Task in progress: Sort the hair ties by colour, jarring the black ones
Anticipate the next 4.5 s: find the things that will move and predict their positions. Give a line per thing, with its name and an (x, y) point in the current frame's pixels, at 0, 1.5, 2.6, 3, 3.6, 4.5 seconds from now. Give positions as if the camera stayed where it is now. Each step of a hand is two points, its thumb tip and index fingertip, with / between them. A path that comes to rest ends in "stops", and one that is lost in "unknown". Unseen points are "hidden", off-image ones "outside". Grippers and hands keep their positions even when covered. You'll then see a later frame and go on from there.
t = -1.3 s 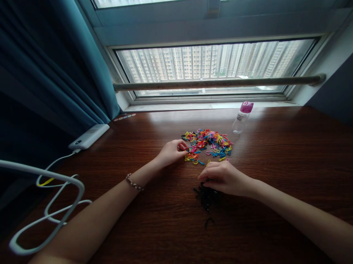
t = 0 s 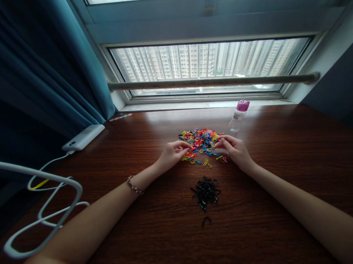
left hand: (191, 149)/(191, 149) (201, 170)/(202, 171) (190, 156)/(192, 154) (196, 164)/(203, 158) (195, 158)/(197, 157) (202, 173)/(202, 171)
right hand: (221, 139)/(217, 140) (217, 149)/(215, 146) (208, 169)/(202, 168) (210, 163)/(201, 163) (209, 160)/(205, 159) (214, 149)/(214, 148)

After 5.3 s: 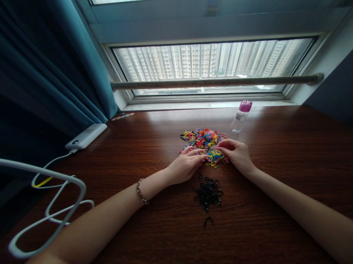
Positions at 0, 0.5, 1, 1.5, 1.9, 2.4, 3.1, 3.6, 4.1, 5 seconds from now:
left hand: (200, 164)/(209, 158) (201, 165)/(205, 159) (197, 156)/(200, 154) (199, 157)/(198, 155) (199, 158)/(197, 153) (198, 157)/(196, 156) (194, 150)/(194, 149) (196, 153)/(194, 151) (210, 191)/(214, 189) (187, 145)/(190, 143)
right hand: (217, 148)/(218, 146) (218, 148)/(218, 142) (222, 143)/(221, 142) (216, 151)/(214, 149) (221, 144)/(221, 145) (221, 145)/(220, 145) (204, 191)/(198, 194) (216, 155)/(207, 153) (219, 150)/(210, 148) (220, 155)/(211, 158)

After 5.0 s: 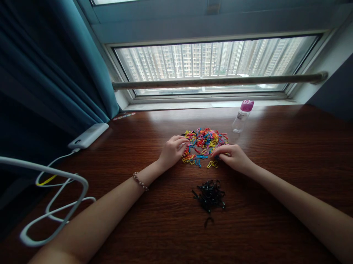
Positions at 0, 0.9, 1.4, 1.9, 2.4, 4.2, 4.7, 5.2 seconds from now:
left hand: (188, 145)/(191, 143) (187, 146)/(193, 137) (194, 159)/(201, 155) (198, 161)/(205, 147) (191, 149)/(195, 146) (185, 149)/(193, 146) (193, 154)/(200, 151) (195, 154)/(200, 150)
right hand: (221, 155)/(213, 157) (219, 152)/(210, 145) (214, 155)/(208, 144) (216, 156)/(208, 155) (213, 156)/(206, 154) unknown

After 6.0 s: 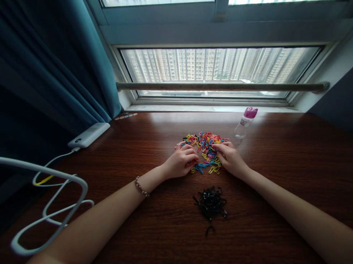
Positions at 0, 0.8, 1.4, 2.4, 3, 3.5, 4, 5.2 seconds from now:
left hand: (197, 163)/(199, 163) (191, 149)/(192, 148) (206, 173)/(208, 172) (184, 144)/(186, 136) (186, 146)/(189, 143) (187, 150)/(189, 144) (194, 154)/(193, 151) (191, 149)/(191, 148)
right hand: (219, 152)/(212, 146) (219, 154)/(210, 155) (219, 150)/(215, 148) (205, 192)/(202, 192) (219, 148)/(214, 146) (215, 154)/(207, 151) (218, 152)/(211, 152) (209, 169)/(203, 172)

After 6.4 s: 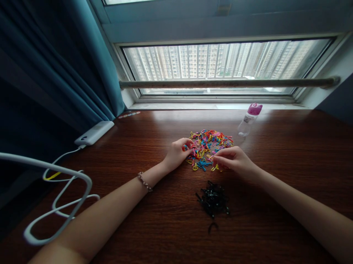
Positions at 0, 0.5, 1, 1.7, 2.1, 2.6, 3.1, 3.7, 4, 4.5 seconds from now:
black hair tie: hidden hidden hidden (216, 179) (216, 187) hidden hidden hidden hidden hidden
black hair tie: hidden hidden hidden hidden hidden hidden (210, 156) (216, 187) hidden hidden
left hand: (193, 150)/(194, 144) (196, 148)/(191, 146) (193, 145)/(186, 149) (212, 178)/(219, 178) (216, 190)/(217, 190) (207, 164)/(213, 160) (206, 161)/(207, 158) (214, 187)/(216, 188) stops
right hand: (214, 160)/(213, 165) (219, 148)/(217, 153) (216, 152)/(211, 153) (220, 146)/(219, 149) (218, 149)/(217, 151) (217, 150)/(216, 151) (213, 158)/(212, 160) (221, 146)/(214, 138) (224, 142)/(220, 136) (224, 143)/(218, 141)

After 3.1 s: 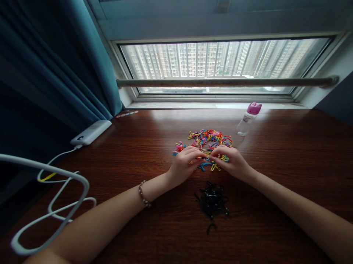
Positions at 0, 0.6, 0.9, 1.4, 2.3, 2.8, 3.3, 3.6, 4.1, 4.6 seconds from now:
black hair tie: (208, 157) (215, 188) hidden hidden hidden hidden hidden hidden hidden hidden
black hair tie: hidden hidden hidden hidden hidden (215, 151) (221, 161) (225, 174) hidden hidden
left hand: (205, 162)/(206, 158) (213, 187)/(215, 188) (213, 188)/(215, 188) (212, 188)/(213, 189) (212, 189)/(213, 190) (212, 190)/(213, 190) (207, 169)/(215, 161) (201, 159)/(204, 158) (206, 168)/(213, 164) (192, 150)/(192, 151)
right hand: (212, 159)/(211, 160) (220, 146)/(213, 138) (223, 142)/(219, 136) (223, 144)/(217, 141) (222, 143)/(217, 133) (218, 153)/(213, 142) (224, 162)/(217, 155) (230, 174)/(218, 167) (220, 153)/(218, 154) (220, 164)/(217, 158)

